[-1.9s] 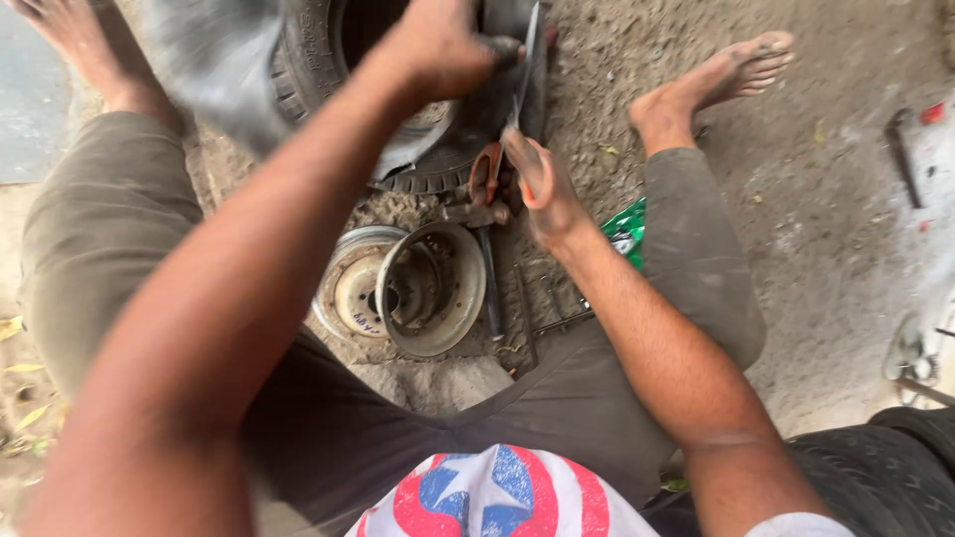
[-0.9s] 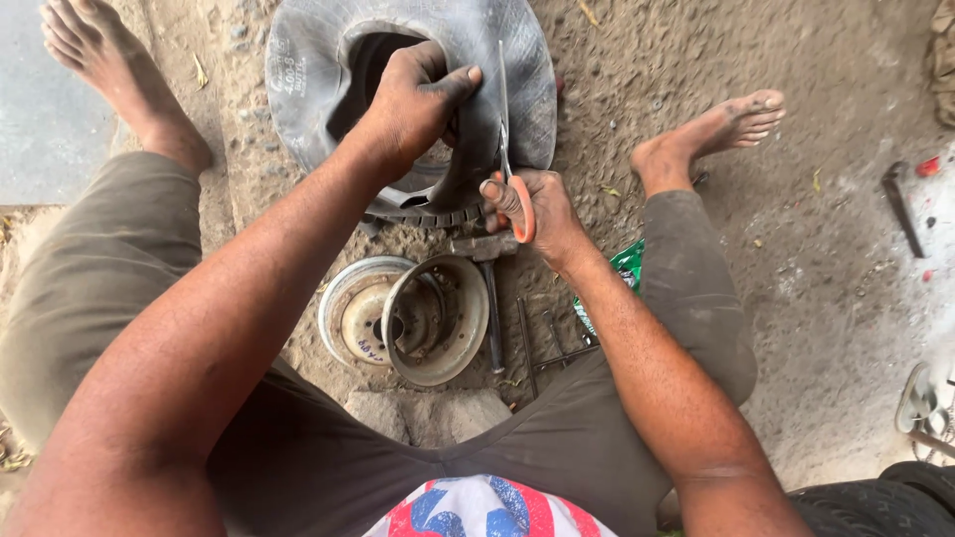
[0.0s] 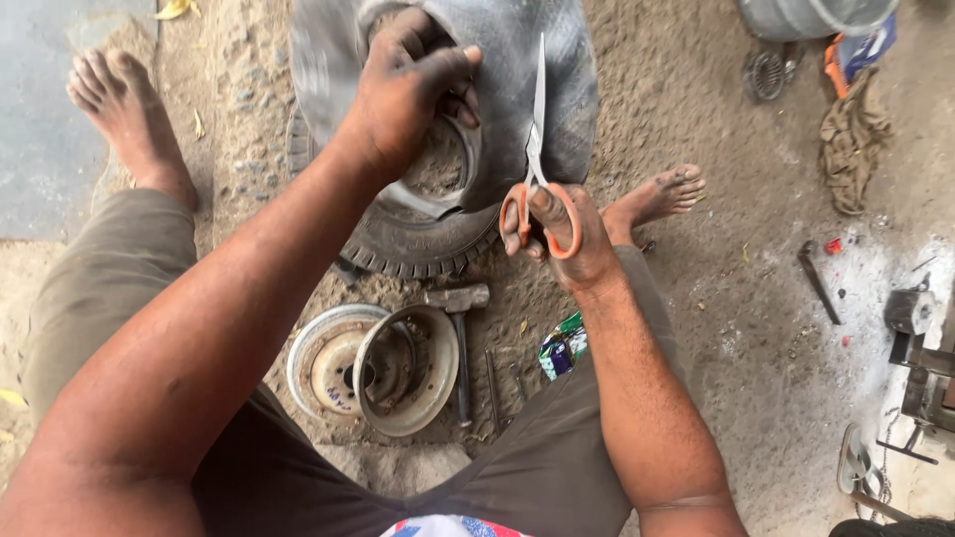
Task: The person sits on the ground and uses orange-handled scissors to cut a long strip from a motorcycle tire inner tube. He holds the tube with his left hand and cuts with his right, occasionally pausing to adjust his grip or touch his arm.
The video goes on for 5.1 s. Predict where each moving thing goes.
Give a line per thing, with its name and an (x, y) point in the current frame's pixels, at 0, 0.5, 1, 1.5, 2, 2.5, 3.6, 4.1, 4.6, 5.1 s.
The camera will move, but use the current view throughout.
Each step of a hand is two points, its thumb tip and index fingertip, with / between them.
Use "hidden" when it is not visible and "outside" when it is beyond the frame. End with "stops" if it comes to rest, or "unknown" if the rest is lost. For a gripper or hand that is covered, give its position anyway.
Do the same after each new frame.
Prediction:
orange-handled scissors: (534, 161) (590, 139) (559, 156) (565, 168) (559, 172) (552, 157) (547, 156) (547, 154) (550, 162) (536, 161)
gray rubber inner tube: (448, 82) (480, 34) (466, 57) (479, 62) (471, 69) (487, 73) (494, 78) (452, 74) (473, 69) (481, 5)
left hand: (470, 48)/(463, 41) (549, 57)/(533, 7) (524, 88)/(506, 49) (542, 99)/(541, 44) (530, 119)/(516, 77) (541, 114)/(519, 110) (524, 38)/(526, 24) (531, 81)/(489, 88) (533, 98)/(508, 98) (517, 19)/outside
right hand: (534, 194)/(514, 228) (572, 194)/(553, 186) (527, 192)/(533, 209) (530, 217)/(538, 204) (523, 210)/(538, 211) (516, 202)/(523, 205) (526, 213)/(515, 206) (517, 204)/(516, 199) (506, 201)/(518, 201) (514, 203)/(501, 196)

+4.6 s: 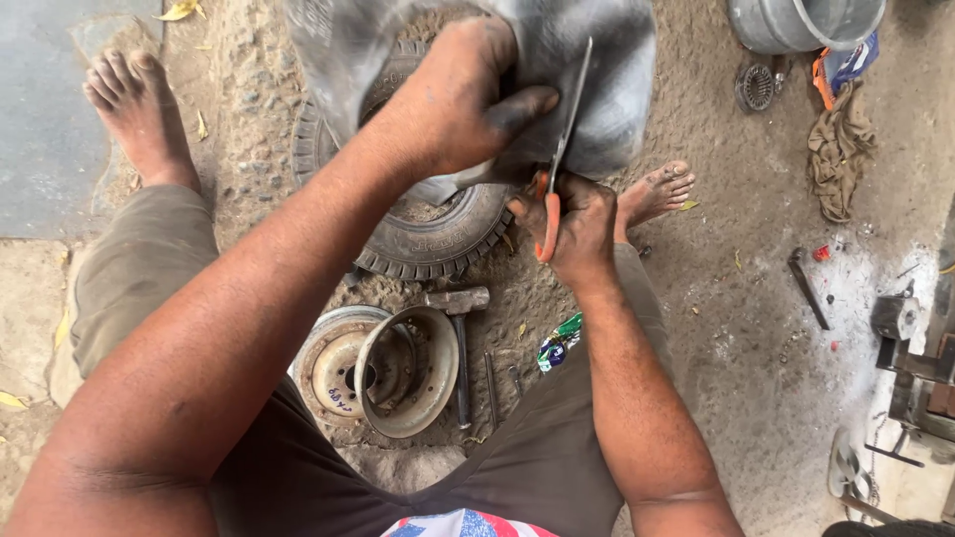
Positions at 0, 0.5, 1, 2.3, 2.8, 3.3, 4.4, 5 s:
orange-handled scissors: (557, 164) (544, 162) (539, 172) (549, 162) (533, 173) (543, 175) (543, 161) (541, 175)
gray rubber inner tube: (485, 72) (497, 8) (463, 45) (488, 42) (462, 18) (485, 41) (487, 61) (458, 43)
left hand: (543, 101)/(519, 100) (533, 22)/(523, 0) (530, 90)/(496, 84) (527, 65)/(500, 98) (534, 79)/(492, 92) (544, 75)/(507, 93) (521, 58)/(500, 85) (518, 65)/(493, 55)
right hand: (514, 202)/(524, 203) (523, 204)/(508, 197) (510, 211)/(505, 209) (519, 203)/(522, 199) (500, 209)/(508, 213) (513, 211)/(514, 193) (507, 197)/(510, 201) (522, 214)/(502, 218)

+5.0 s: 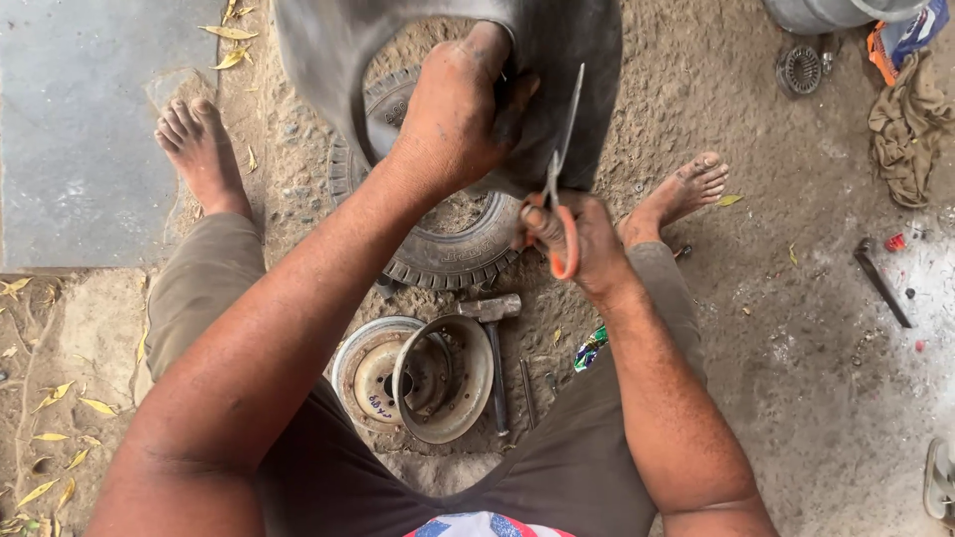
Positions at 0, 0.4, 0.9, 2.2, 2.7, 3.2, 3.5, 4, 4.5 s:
orange-handled scissors: (554, 179) (551, 172) (550, 165) (532, 171) (565, 165) (548, 166) (553, 162) (546, 188) (568, 173)
gray rubber inner tube: (463, 63) (479, 73) (461, 95) (458, 26) (499, 9) (465, 29) outside (440, 50) (488, 89)
left hand: (522, 76)/(496, 70) (541, 99)/(515, 83) (546, 105)/(520, 108) (521, 79)/(505, 70) (562, 98)/(519, 104) (525, 87)/(491, 101) (541, 73)/(520, 64) (529, 117)/(523, 100) (528, 110)/(495, 134)
right hand: (535, 218)/(520, 224) (524, 219)/(528, 216) (526, 206)/(526, 211) (501, 197)/(499, 216) (531, 206)/(521, 197) (536, 205)/(526, 193) (546, 197)/(563, 159) (538, 217)/(532, 202) (541, 231)/(546, 190)

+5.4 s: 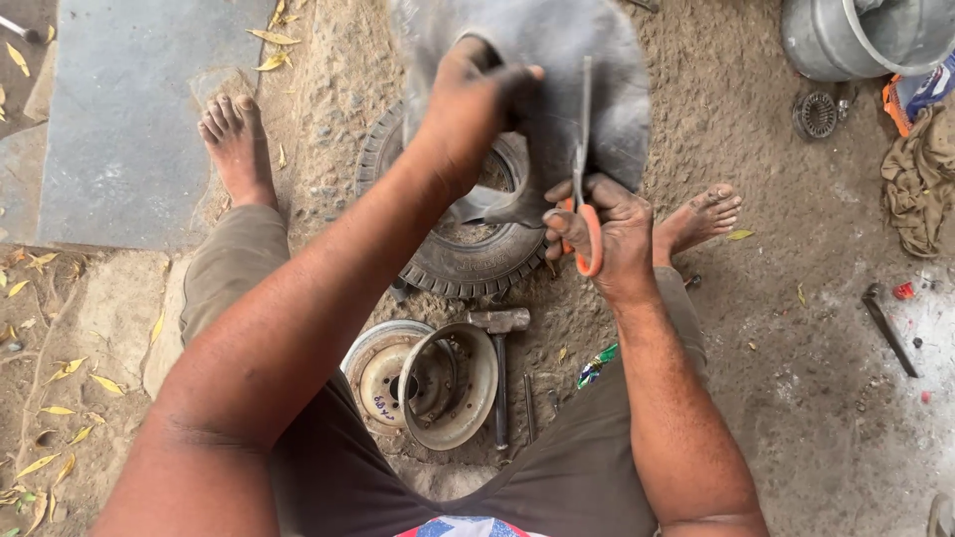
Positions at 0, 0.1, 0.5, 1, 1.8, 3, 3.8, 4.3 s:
orange-handled scissors: (579, 179) (592, 174) (569, 187) (543, 186) (566, 194) (572, 179) stops
gray rubber inner tube: (530, 92) (545, 77) (538, 104) (451, 26) (516, 106) (511, 76) (513, 97) (501, 114)
left hand: (537, 63)/(526, 67) (559, 88)/(537, 76) (516, 71)/(514, 77) (533, 112)/(517, 94) (538, 124)/(521, 137) (547, 102)/(541, 98) (539, 116)/(523, 105) (542, 134)/(531, 124)
right hand: (558, 213)/(560, 197) (561, 210)/(561, 196) (550, 221)/(546, 204) (514, 217)/(523, 190) (536, 234)/(546, 215) (550, 215)/(547, 201) (526, 201)/(536, 197) (531, 205)/(543, 206)

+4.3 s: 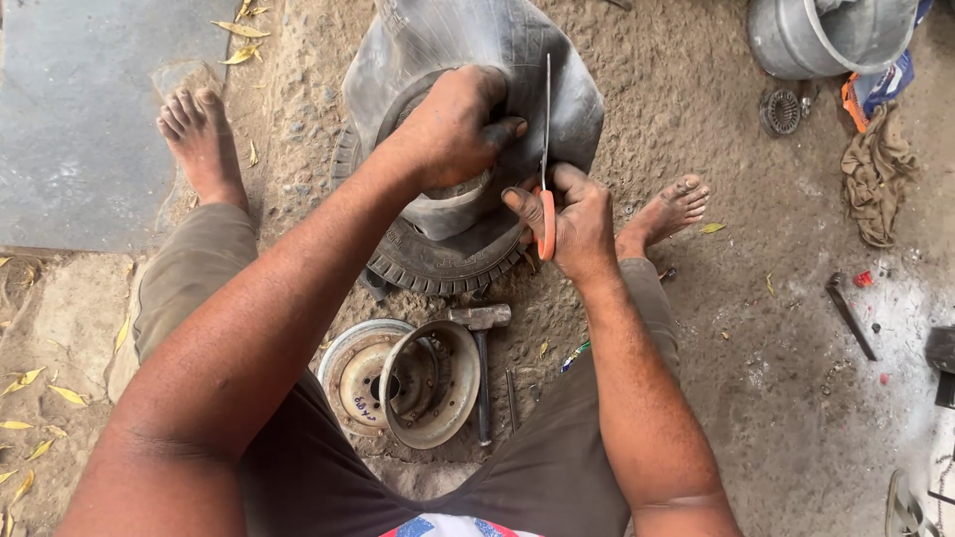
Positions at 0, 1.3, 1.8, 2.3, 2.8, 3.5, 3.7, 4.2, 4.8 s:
orange-handled scissors: (545, 170) (566, 168) (555, 173) (558, 167) (559, 176) (581, 167) stops
gray rubber inner tube: (477, 104) (519, 81) (514, 80) (480, 50) (499, 54) (513, 74) (510, 83) (505, 58) (524, 72)
left hand: (519, 125)/(508, 115) (544, 107)/(514, 104) (500, 17)/(503, 4) (531, 23)/outside (541, 65)/(521, 40) (558, 110)/(542, 85) (518, 57)/(513, 52) (545, 75)/(535, 18) (535, 66)/(538, 58)
right hand: (509, 196)/(522, 199) (532, 193)/(541, 192) (521, 207)/(529, 195) (535, 213)/(531, 195) (527, 208)/(530, 198) (554, 193)/(554, 190) (540, 204)/(543, 196) (546, 204)/(547, 195) (547, 208)/(551, 197)

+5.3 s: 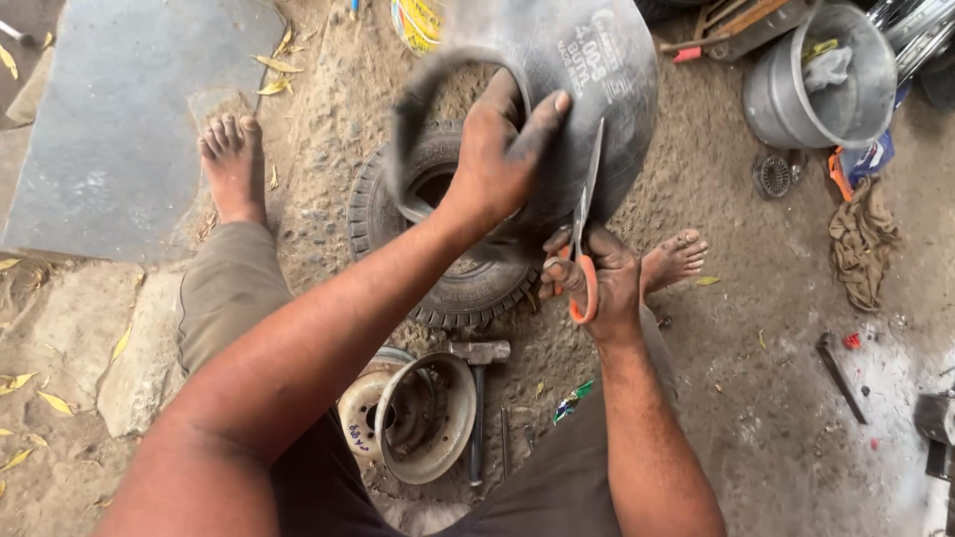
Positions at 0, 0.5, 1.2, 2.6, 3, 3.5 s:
gray rubber inner tube: (537, 104) (533, 107) (558, 131) (539, 142) (553, 149) (548, 134)
left hand: (560, 100)/(553, 83) (568, 121)/(546, 122) (592, 163)/(584, 127) (586, 198)/(564, 203) (568, 131)/(570, 142) (579, 124)/(552, 154)
right hand: (551, 265)/(552, 247) (555, 256)/(557, 246) (558, 254)/(569, 240) (551, 254)/(576, 245) (545, 254)/(572, 253) (554, 266)/(579, 259)

